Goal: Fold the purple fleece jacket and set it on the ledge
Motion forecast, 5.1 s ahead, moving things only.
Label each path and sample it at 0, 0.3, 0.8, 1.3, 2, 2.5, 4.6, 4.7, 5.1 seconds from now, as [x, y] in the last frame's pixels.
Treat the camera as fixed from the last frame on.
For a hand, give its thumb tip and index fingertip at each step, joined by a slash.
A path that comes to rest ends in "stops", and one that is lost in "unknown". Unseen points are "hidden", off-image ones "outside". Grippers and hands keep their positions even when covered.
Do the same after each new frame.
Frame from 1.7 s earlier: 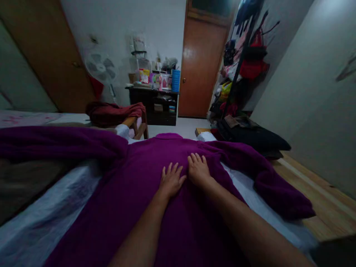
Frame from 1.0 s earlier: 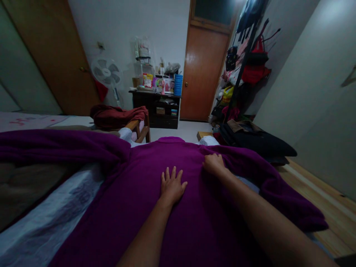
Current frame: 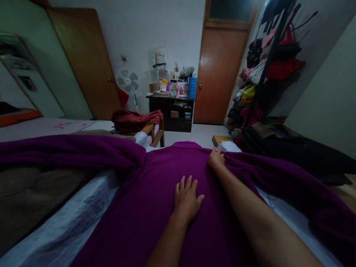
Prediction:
left hand: [202, 195]/[197, 181] [191, 189]/[184, 177] [172, 181]/[165, 174] [170, 184]/[164, 174] unknown
right hand: [212, 155]/[214, 149] [195, 157]/[199, 152] [196, 157]/[202, 151] [165, 165]/[167, 157] [193, 157]/[196, 152] [192, 173]/[194, 165] [197, 179]/[204, 170] stops

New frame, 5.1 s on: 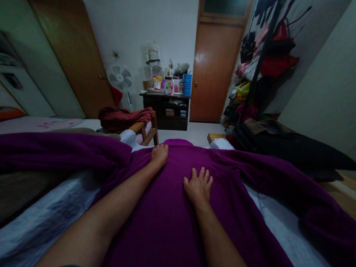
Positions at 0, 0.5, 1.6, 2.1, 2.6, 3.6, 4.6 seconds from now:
purple fleece jacket: [178, 187] [176, 187] [174, 202] [173, 215] [169, 246] outside outside
left hand: [168, 151]/[167, 149] [160, 159]/[156, 152] [176, 231]/[172, 203] [165, 242]/[173, 227] outside outside outside
right hand: [186, 178]/[194, 169] [186, 178]/[194, 169] [185, 181]/[190, 172] [191, 226]/[198, 207] outside/[178, 264] outside outside

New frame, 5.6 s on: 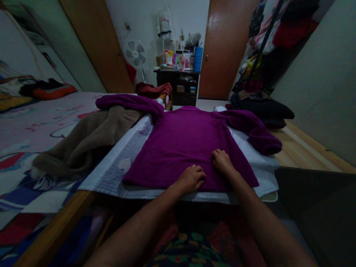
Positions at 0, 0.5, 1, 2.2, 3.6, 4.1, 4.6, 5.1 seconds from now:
left hand: [204, 181]/[206, 179] [209, 181]/[215, 180] [219, 181]/[223, 176] [220, 161]/[219, 160] [183, 142]/[183, 142] [179, 155]/[179, 149] [170, 149]/[167, 142] [176, 142]/[170, 139]
right hand: [215, 158]/[212, 157] [215, 154]/[212, 156] [238, 152]/[240, 151] [246, 167]/[248, 165] [191, 163]/[191, 155] stops

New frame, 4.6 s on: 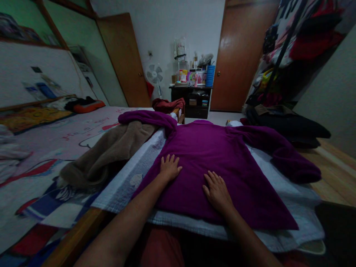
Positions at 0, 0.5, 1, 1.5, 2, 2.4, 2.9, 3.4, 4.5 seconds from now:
purple fleece jacket: [202, 157] [203, 155] [203, 154] [202, 153] [203, 152] [203, 150] [203, 149] stops
left hand: [182, 166]/[179, 158] [188, 158]/[182, 154] [199, 163]/[195, 155] [197, 162]/[193, 154] [195, 161]/[193, 154] [190, 148]/[189, 146] [196, 145]/[191, 140] [197, 141]/[193, 139] [202, 146]/[201, 141]
right hand: [204, 186]/[204, 175] [205, 186]/[204, 175] [203, 169]/[202, 161] [210, 158]/[208, 153] [203, 150]/[202, 146] [203, 150]/[202, 146] [204, 149]/[202, 145] [223, 146]/[223, 146] [207, 149]/[205, 141]

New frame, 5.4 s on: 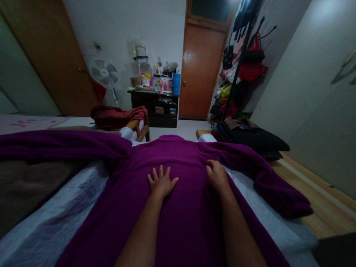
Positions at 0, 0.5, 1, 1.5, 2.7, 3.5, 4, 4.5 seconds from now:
right hand: [208, 166]/[205, 162] [217, 165]/[219, 167] [224, 160]/[224, 161] [222, 162]/[226, 163] [234, 184]/[234, 183] [226, 164]/[226, 171] [223, 164]/[226, 163] [218, 160]/[223, 164]

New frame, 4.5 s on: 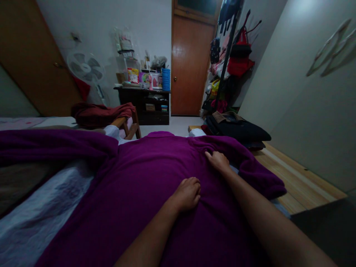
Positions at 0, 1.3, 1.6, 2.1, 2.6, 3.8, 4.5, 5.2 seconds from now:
purple fleece jacket: [164, 180] [164, 180] [164, 180] [164, 183] [168, 190] [158, 192] [156, 186] [161, 179]
left hand: [200, 196]/[201, 195] [200, 196]/[203, 191] [199, 195]/[207, 187] [207, 201]/[209, 188] [207, 206]/[208, 186] [133, 256]/[130, 227] [123, 202]/[118, 190] [126, 174]/[117, 167]
right hand: [206, 153]/[211, 157] [216, 171]/[219, 171] [218, 177]/[221, 179] [223, 185]/[224, 180] [227, 194]/[231, 188] [182, 208]/[187, 191] [154, 181]/[155, 174] [155, 180]/[156, 173]

